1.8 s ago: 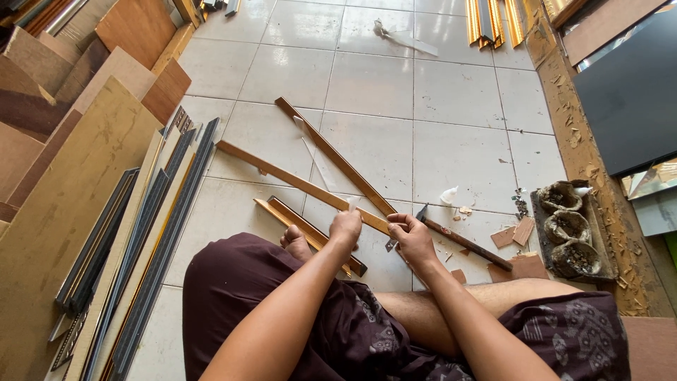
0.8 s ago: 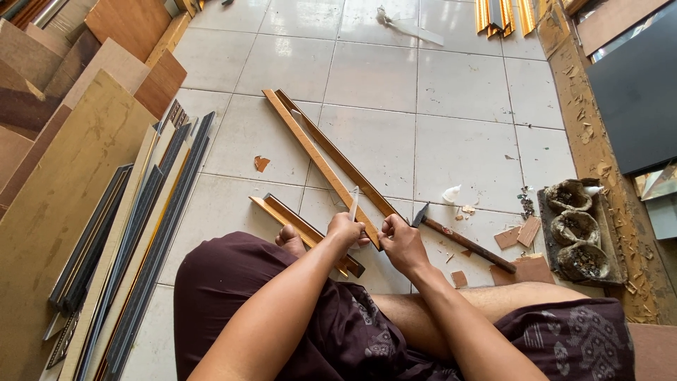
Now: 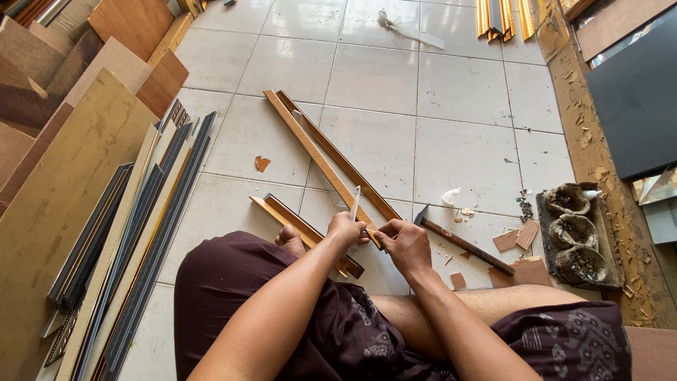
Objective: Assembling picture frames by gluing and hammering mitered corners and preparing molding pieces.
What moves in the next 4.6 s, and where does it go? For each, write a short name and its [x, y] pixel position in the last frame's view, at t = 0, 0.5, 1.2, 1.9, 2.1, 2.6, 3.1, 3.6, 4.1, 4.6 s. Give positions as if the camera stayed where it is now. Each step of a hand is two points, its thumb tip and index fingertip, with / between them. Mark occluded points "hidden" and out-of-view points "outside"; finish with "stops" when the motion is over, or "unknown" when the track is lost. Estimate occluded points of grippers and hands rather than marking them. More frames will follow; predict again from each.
short gold frame molding: [315, 234] [315, 234] [315, 234] [315, 234] [315, 234] [317, 224] [334, 206] [340, 199] [343, 193] [343, 193]
short gold frame molding: [297, 232] [297, 232] [297, 232] [297, 232] [297, 232] [297, 232] [297, 232] [297, 232] [297, 232] [341, 202]
translucent white protective film strips: [355, 203] [356, 200] [348, 195] [326, 184] [332, 176] [298, 185] [325, 185] [347, 197] [319, 178] [320, 185]
left hand: [361, 223]/[357, 222] [370, 207]/[372, 215] [342, 202]/[345, 211] [309, 200]/[325, 200] [309, 171]/[345, 191] [299, 182]/[320, 198] [355, 206]/[352, 213] [362, 227]/[366, 226] [330, 196]/[339, 198] [323, 197]/[340, 213]
right hand: [378, 236]/[379, 233] [368, 226]/[368, 223] [385, 239]/[374, 215] [336, 180]/[336, 182] [337, 178]/[336, 183] [355, 249]/[352, 232] [379, 231]/[376, 224] [376, 222]/[371, 219] [348, 215]/[361, 212] [361, 233]/[370, 223]

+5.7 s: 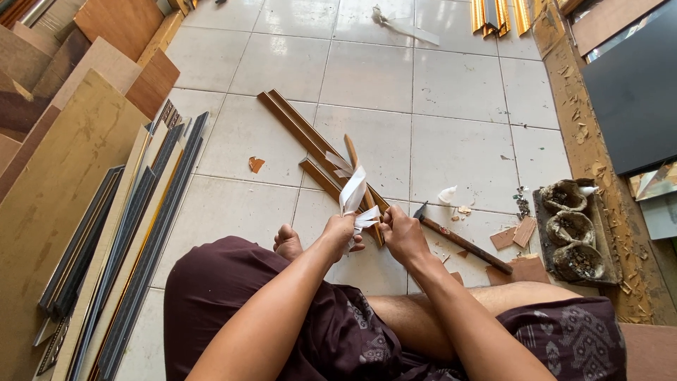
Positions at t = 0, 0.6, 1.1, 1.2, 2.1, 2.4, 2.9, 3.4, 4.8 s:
short gold frame molding: [364, 188] [367, 209] stops
translucent white protective film strips: [353, 198] [355, 189] [366, 201] [365, 204] [406, 220] [406, 231] [394, 211] [381, 213] [380, 219]
left hand: [349, 213]/[348, 220] [368, 205]/[370, 218] [370, 219]/[365, 231] [368, 227]/[362, 221] [393, 229]/[416, 199] [394, 242]/[420, 208] [380, 210]/[379, 207] [382, 197]/[393, 193] [397, 204]/[391, 205]
right hand: [382, 227]/[384, 225] [361, 241]/[367, 240] [384, 232]/[371, 224] [376, 218]/[366, 229] [406, 239]/[411, 239] [399, 235]/[409, 248] [400, 214]/[396, 230] [380, 218]/[374, 224] [380, 208]/[374, 211]

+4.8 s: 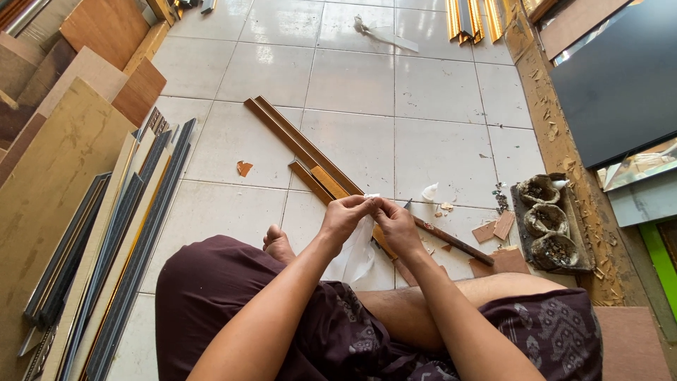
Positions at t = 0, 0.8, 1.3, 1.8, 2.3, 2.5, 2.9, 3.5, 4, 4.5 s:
translucent white protective film strips: [367, 215] [393, 193] [352, 209] [366, 213] [367, 229] [367, 231] [379, 207] [371, 215] [392, 211] [384, 207]
left hand: [382, 199]/[377, 201] [357, 190]/[370, 218] [349, 195]/[358, 197] [364, 203]/[366, 205] [366, 245]/[370, 247] [364, 250]/[370, 252] [375, 211]/[370, 217] [367, 228]/[365, 237] [383, 216]/[385, 208] [378, 206]/[377, 203]
right hand: [366, 204]/[361, 207] [387, 196]/[385, 201] [362, 224]/[354, 218] [367, 223]/[365, 218] [358, 228]/[363, 226] [357, 231]/[362, 231] [398, 194]/[388, 214] [364, 216]/[373, 221] [391, 193]/[389, 210] [383, 196]/[382, 204]

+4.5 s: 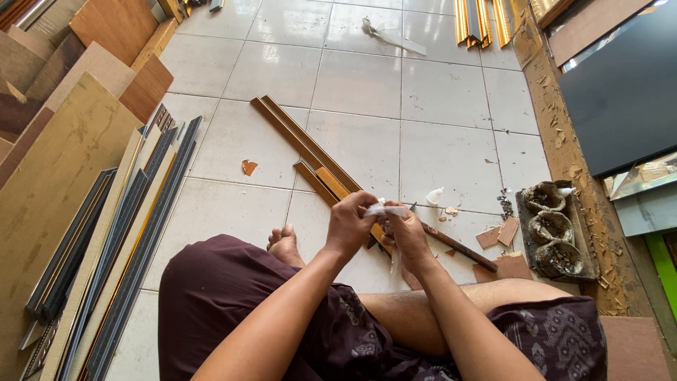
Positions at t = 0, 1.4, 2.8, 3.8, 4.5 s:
long gold frame molding: [309, 161] [309, 161] [309, 161] [305, 170] [290, 170]
long gold frame molding: [325, 158] [325, 158] [325, 158] [321, 158] [304, 153]
short gold frame molding: [328, 197] [328, 197] [328, 197] [303, 212] [308, 221]
short gold frame molding: [345, 196] [345, 196] [345, 196] [327, 229] [332, 216]
translucent white protective film strips: [385, 212] [370, 204] [306, 13] hidden hidden
left hand: [380, 210]/[378, 207] [367, 206]/[364, 198] [331, 177]/[342, 186] [330, 241]/[336, 220] [340, 220]/[338, 196]
right hand: [384, 201]/[383, 208] [379, 215]/[376, 204] [391, 193]/[398, 188] [364, 239]/[357, 218] [364, 209]/[359, 197]

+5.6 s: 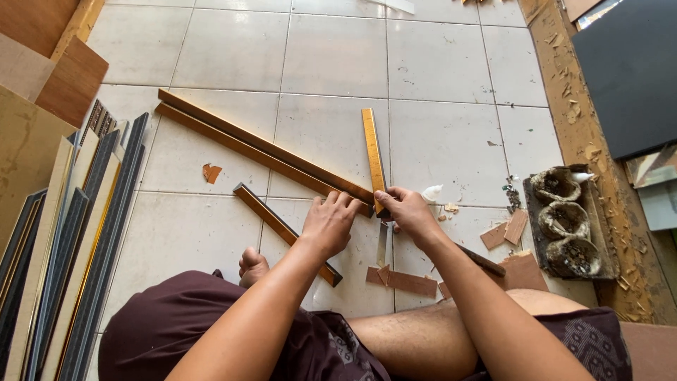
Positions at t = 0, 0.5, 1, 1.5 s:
long gold frame molding: [260, 159] [258, 196] stops
short gold frame molding: [373, 161] [378, 159] [368, 168] [400, 154]
left hand: [343, 231]/[352, 205] [366, 209]/[362, 216] [333, 176]/[340, 173] [354, 211]/[364, 198]
right hand: [378, 192]/[379, 196] [386, 185]/[378, 196] [401, 186]/[401, 147] [387, 184]/[404, 153]

